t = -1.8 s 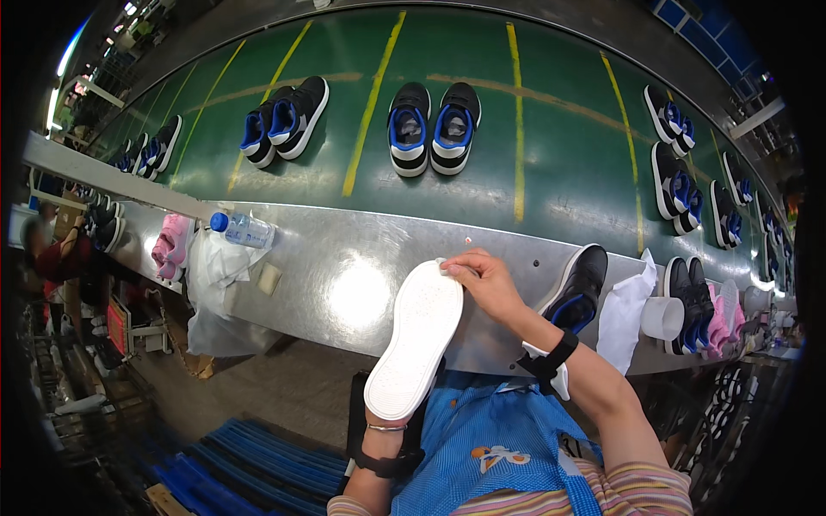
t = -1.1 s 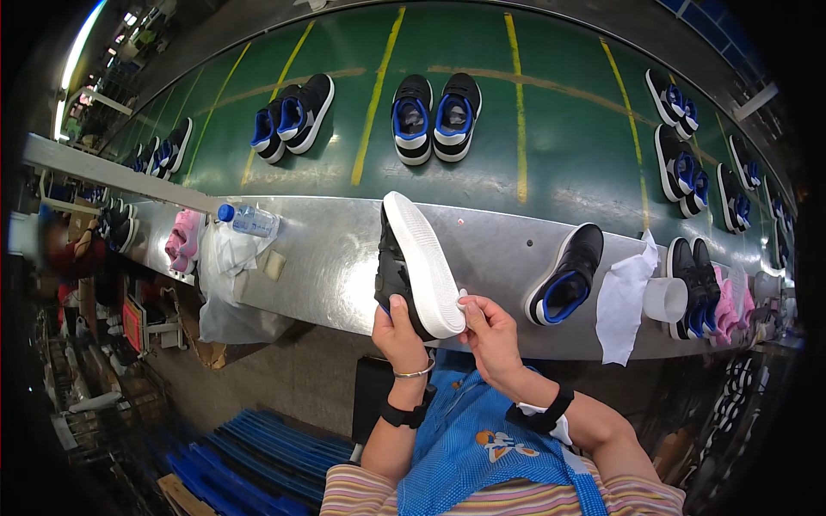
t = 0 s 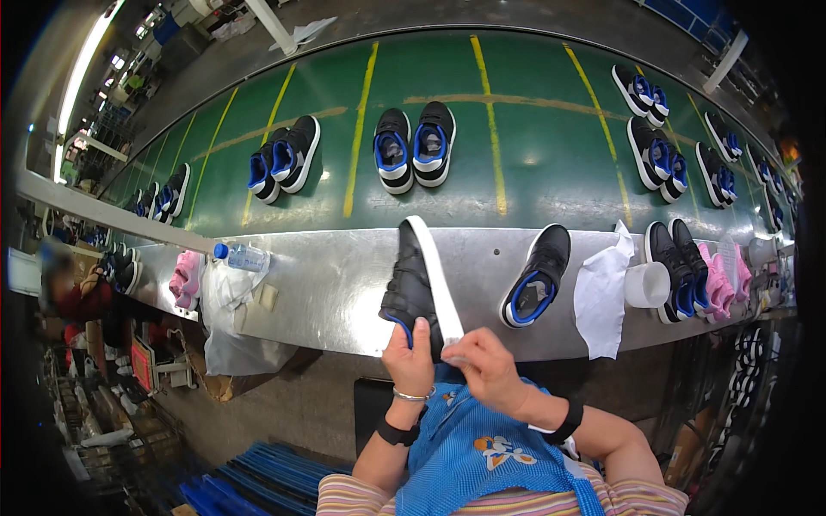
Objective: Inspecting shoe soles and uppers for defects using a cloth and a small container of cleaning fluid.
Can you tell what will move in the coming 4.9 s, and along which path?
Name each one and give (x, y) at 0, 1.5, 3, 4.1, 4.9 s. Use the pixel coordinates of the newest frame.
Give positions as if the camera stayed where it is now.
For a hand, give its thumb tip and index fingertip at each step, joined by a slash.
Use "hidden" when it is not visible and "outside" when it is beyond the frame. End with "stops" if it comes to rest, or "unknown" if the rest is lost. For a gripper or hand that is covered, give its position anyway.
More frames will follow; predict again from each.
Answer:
small white wiping cloth: (453, 351) (643, 356) (524, 343) (502, 265) (510, 280)
black sneaker with blue lining: (419, 284) (512, 51) (549, 82) stops
black sneaker with blue lining: (537, 275) (546, 63) (580, 87) stops
black sneaker with blue lining: (434, 143) (434, 143) (489, 304) (470, 312) (463, 313)
left hand: (423, 321)/(422, 318) (510, 101)/(513, 74) (478, 336)/(484, 338) (424, 335)/(440, 340) (424, 337)/(441, 333)
right hand: (459, 360)/(453, 355) (644, 363)/(646, 352) (532, 345)/(528, 325) (511, 272)/(507, 269) (519, 282)/(512, 274)

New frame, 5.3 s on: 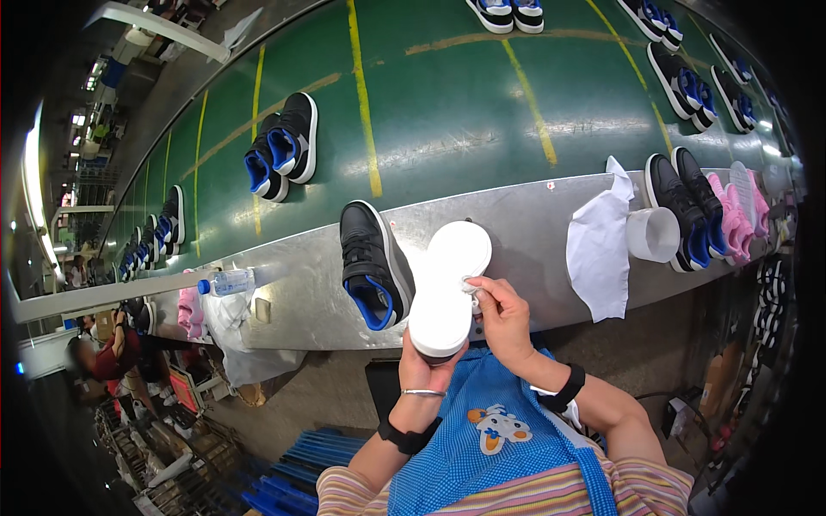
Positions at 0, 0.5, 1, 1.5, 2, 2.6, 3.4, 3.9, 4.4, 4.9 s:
small white wiping cloth: (471, 290) (522, 308) (562, 291) (461, 307) (388, 306) (408, 268) (372, 315) (380, 347) (366, 342) (372, 336)
black sneaker with blue lining: (373, 264) (373, 264) (373, 264) (381, 287) (387, 312) (379, 321) (358, 319) (359, 295) (365, 306) (341, 311)
black sneaker with blue lining: (448, 290) (478, 243) (521, 232) (517, 245) stops
left hand: (410, 320)/(431, 309) (452, 279)/(468, 287) (523, 292)/(510, 290) (404, 323)/(392, 334) (394, 344)/(409, 347) (365, 356)/(382, 349) (355, 352)/(368, 338) (341, 321)/(363, 307) (350, 323)/(370, 309) (314, 344)/(335, 322)
right hand: (480, 292)/(470, 282) (524, 308)/(520, 297) (574, 296)/(569, 273) (475, 314)/(464, 295) (395, 302)/(384, 302) (404, 255)/(400, 253) (376, 309)/(365, 310) (381, 339)/(372, 336) (386, 344)/(363, 348) (392, 337)/(364, 331)

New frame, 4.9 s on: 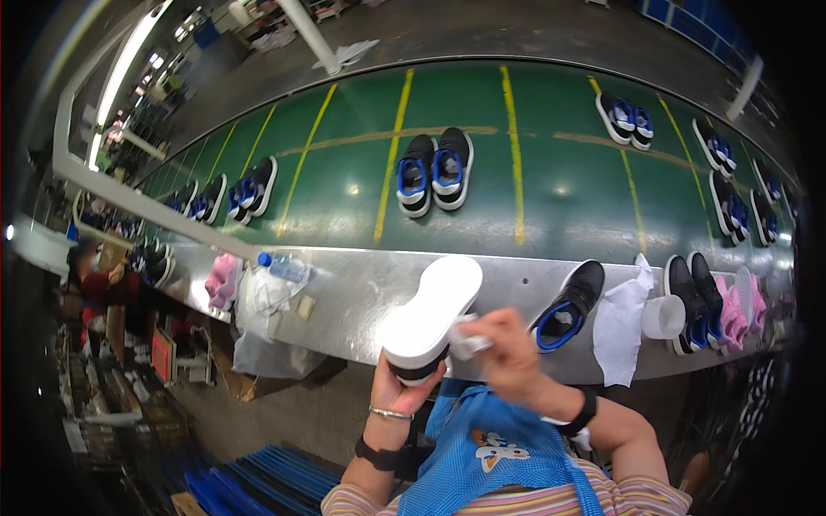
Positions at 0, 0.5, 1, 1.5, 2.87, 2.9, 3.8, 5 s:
small white wiping cloth: (466, 338) (606, 346) (769, 368) (730, 376) (621, 306) (612, 308) (492, 278) (515, 270)
black sneaker with blue lining: (431, 316) (521, 269) (550, 290) (541, 281) (599, 166) stops
black sneaker with blue lining: (568, 307) (568, 307) (574, 307) (574, 302) (628, 167) stops
black sneaker with blue lining: (414, 175) (414, 175) (414, 175) (414, 175) (450, 302) (445, 306) (437, 309) (437, 309)
black sneaker with blue lining: (452, 168) (452, 168) (452, 168) (452, 168) (503, 309) (497, 309) (483, 330) (468, 336)
left hand: (387, 342)/(411, 329) (498, 337)/(487, 329) (532, 372)/(547, 345) (531, 358)/(542, 337) (470, 374)/(468, 350) (475, 377)/(470, 354) (477, 380)/(475, 389) (423, 365)/(442, 360)
right hand: (479, 344)/(464, 330) (612, 349)/(610, 337) (777, 369)/(773, 360) (739, 370)/(732, 368) (629, 310)/(620, 297) (620, 313)/(611, 300) (502, 279)/(493, 275) (514, 275)/(511, 273)

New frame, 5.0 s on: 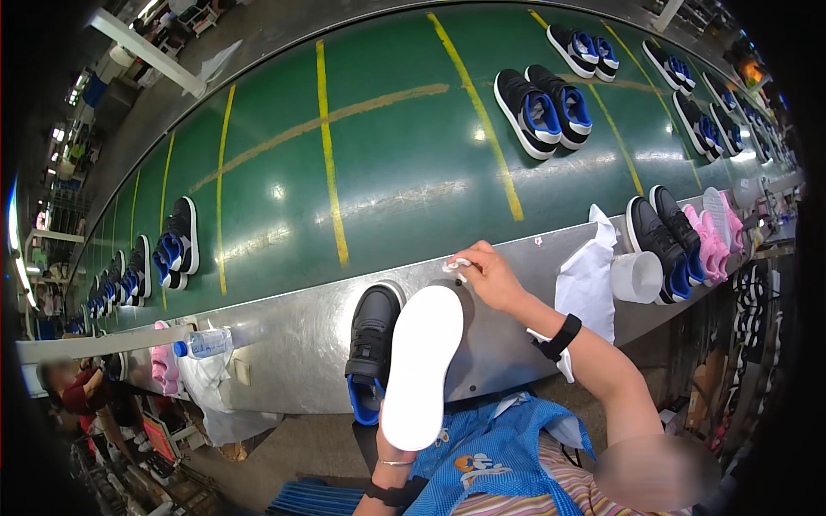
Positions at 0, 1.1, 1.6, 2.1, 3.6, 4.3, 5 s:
small white wiping cloth: (456, 267) (468, 374) (476, 299) (481, 299) (644, 327) (451, 407) (464, 291)
black sneaker with blue lining: (372, 351) (372, 351) (372, 351) (372, 351) (375, 344) (423, 375) (443, 379)
black sneaker with blue lining: (422, 368) (432, 363) (428, 366) (439, 369) (557, 288) stops
left hand: (386, 401)/(405, 388) (399, 401)/(420, 389) (395, 406)/(413, 393) (403, 405)/(423, 392) (401, 396)/(375, 381) (427, 403)/(430, 399) (422, 399)/(440, 398)
right hand: (456, 275)/(452, 271) (455, 374)/(447, 367) (484, 308)/(474, 292) (487, 301)/(480, 296) (658, 323)/(651, 312) (459, 397)/(442, 403) (458, 285)/(449, 281)

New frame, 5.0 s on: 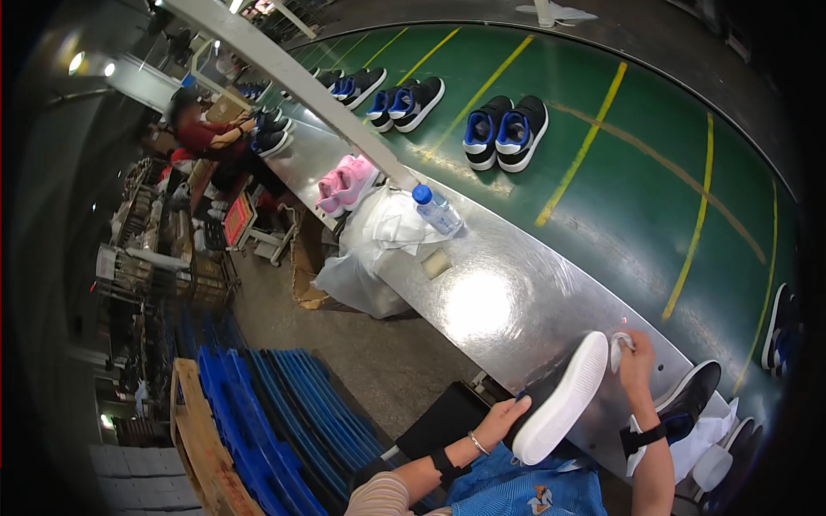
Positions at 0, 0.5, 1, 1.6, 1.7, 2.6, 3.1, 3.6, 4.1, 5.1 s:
small white wiping cloth: (619, 348) (616, 350) (591, 420) (663, 353) (657, 335) (666, 373) (588, 448) outside outside outside
black sneaker with blue lining: (558, 397) (553, 403) (571, 382) (587, 385) (592, 405) (567, 414) (607, 373) (663, 371) (760, 238) (770, 248)
black sneaker with blue lining: (684, 402) (684, 402) (684, 402) (684, 402) (684, 402) (684, 402) (684, 402) (682, 412) (771, 258) (784, 262)
left hand: (522, 399)/(530, 410) (510, 421)/(534, 409) (533, 385)/(551, 386) (546, 413)/(547, 400) (546, 434)/(550, 420) (506, 421)/(532, 422) (559, 371)/(572, 368) (603, 429)/(624, 401) (750, 263)/(745, 223) unknown
right hand: (620, 340)/(617, 331) (608, 351)/(605, 343) (584, 416)/(584, 407) (659, 352)/(665, 335) (652, 338)/(655, 322) (661, 372)/(665, 360) (582, 448)/(588, 436) (652, 514)/(661, 505) outside outside

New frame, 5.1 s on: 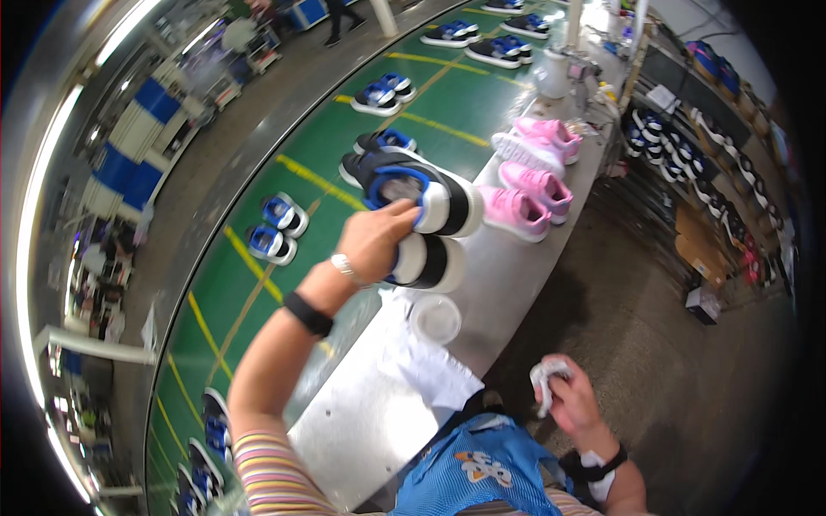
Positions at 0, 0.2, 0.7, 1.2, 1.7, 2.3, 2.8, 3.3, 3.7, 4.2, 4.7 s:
small white wiping cloth: (547, 382) (470, 331) (452, 321) (438, 313) (417, 319) (342, 448) (372, 413) (350, 418) (364, 450) (393, 448) (383, 448)
black sneaker with blue lining: (423, 261) (291, 394) (311, 480) (325, 483) stops
black sneaker with blue lining: (416, 191) (295, 334) (338, 456) (352, 444) (358, 448) (372, 456) (359, 459) (355, 462) (348, 456) (323, 430) (340, 426)
left hand: (397, 244)/(413, 229) (297, 397)/(312, 385) (369, 493)/(363, 483) (384, 479)/(374, 484) (365, 472)/(378, 466) (387, 482)/(399, 480) (361, 489)/(373, 480) (363, 492)/(368, 479) (349, 481)/(359, 463) (349, 445)/(367, 452) (351, 438)/(369, 440)
right hand: (547, 378)/(544, 361) (473, 331)/(463, 322) (437, 308)/(439, 306) (441, 308)/(443, 306) (429, 317)/(413, 319) (349, 439)/(339, 446) (369, 410)/(369, 408) (352, 415)/(344, 417) (364, 447)/(355, 449) (387, 438)/(379, 435) (395, 439)/(374, 448)

